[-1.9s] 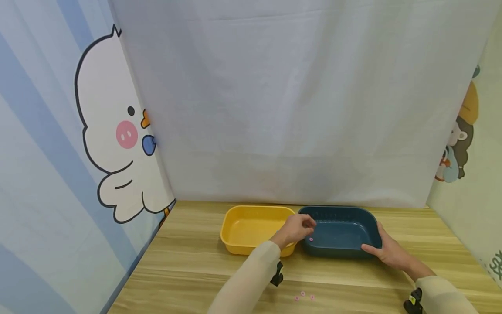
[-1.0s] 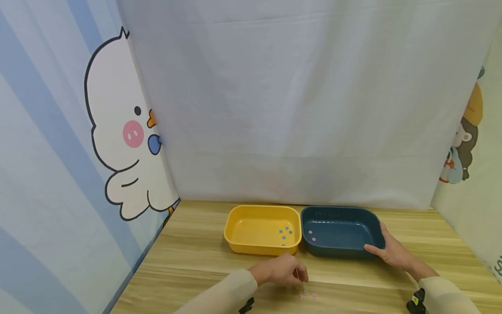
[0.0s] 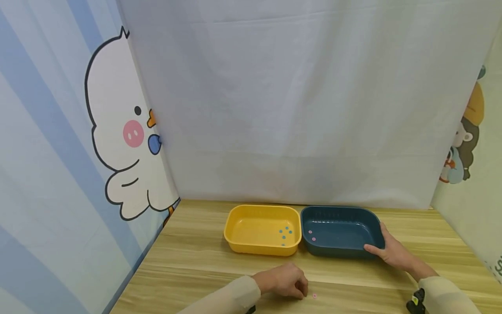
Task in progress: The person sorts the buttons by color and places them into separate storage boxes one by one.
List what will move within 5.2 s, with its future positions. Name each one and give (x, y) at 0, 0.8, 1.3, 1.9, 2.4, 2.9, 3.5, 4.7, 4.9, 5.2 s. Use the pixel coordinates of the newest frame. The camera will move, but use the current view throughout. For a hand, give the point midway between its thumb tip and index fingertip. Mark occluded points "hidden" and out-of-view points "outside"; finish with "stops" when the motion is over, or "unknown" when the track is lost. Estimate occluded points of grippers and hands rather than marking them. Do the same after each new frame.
small pink button: hidden (300, 296) (294, 290) (300, 273) (313, 245) (314, 230) (317, 225) stops
left hand: (298, 289) (294, 288) (288, 282) (294, 265) (306, 241) (309, 227) (312, 221) stops

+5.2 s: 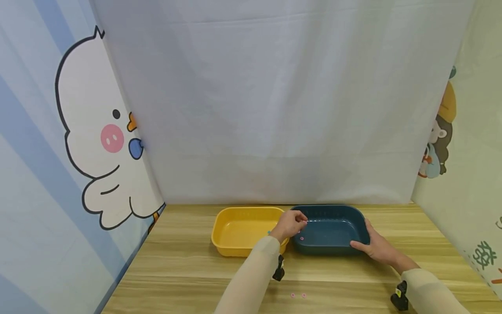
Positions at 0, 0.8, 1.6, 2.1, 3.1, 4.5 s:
small pink button: (306, 222) hidden (301, 235) stops
small pink button: (293, 295) (293, 295) (293, 295) (293, 295) (294, 295) (305, 269)
left hand: (301, 218) (299, 231) (290, 279) (291, 288) (288, 286) (299, 263)

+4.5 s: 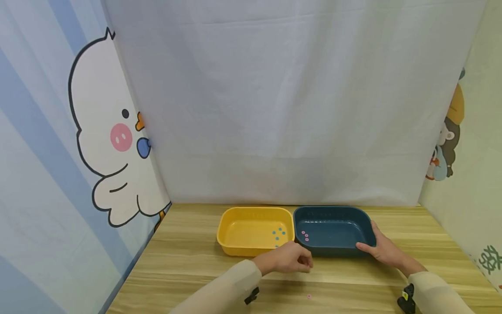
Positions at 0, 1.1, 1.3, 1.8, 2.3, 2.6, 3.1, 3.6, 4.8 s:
small pink button: (311, 270) (320, 231) (320, 231) (321, 230) (318, 231) (318, 231) (317, 229) (315, 239) (315, 239)
left hand: (305, 263) (315, 228) (315, 226) (315, 226) (313, 227) (312, 227) (311, 224) (313, 227) (306, 274)

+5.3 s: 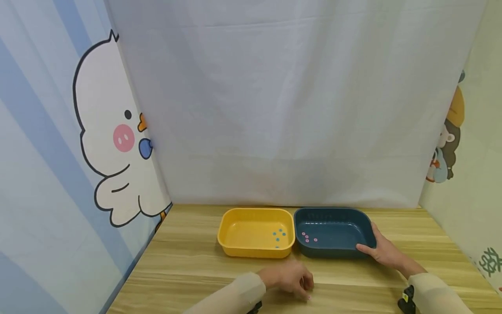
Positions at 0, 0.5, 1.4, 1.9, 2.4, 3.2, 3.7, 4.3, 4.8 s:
small pink button: hidden hidden (311, 297) (312, 286) (321, 262) (322, 233) (320, 228) (316, 226) (314, 224)
left hand: (303, 287) (304, 290) (303, 289) (305, 277) (314, 256) (315, 228) (313, 225) (310, 222) (307, 220)

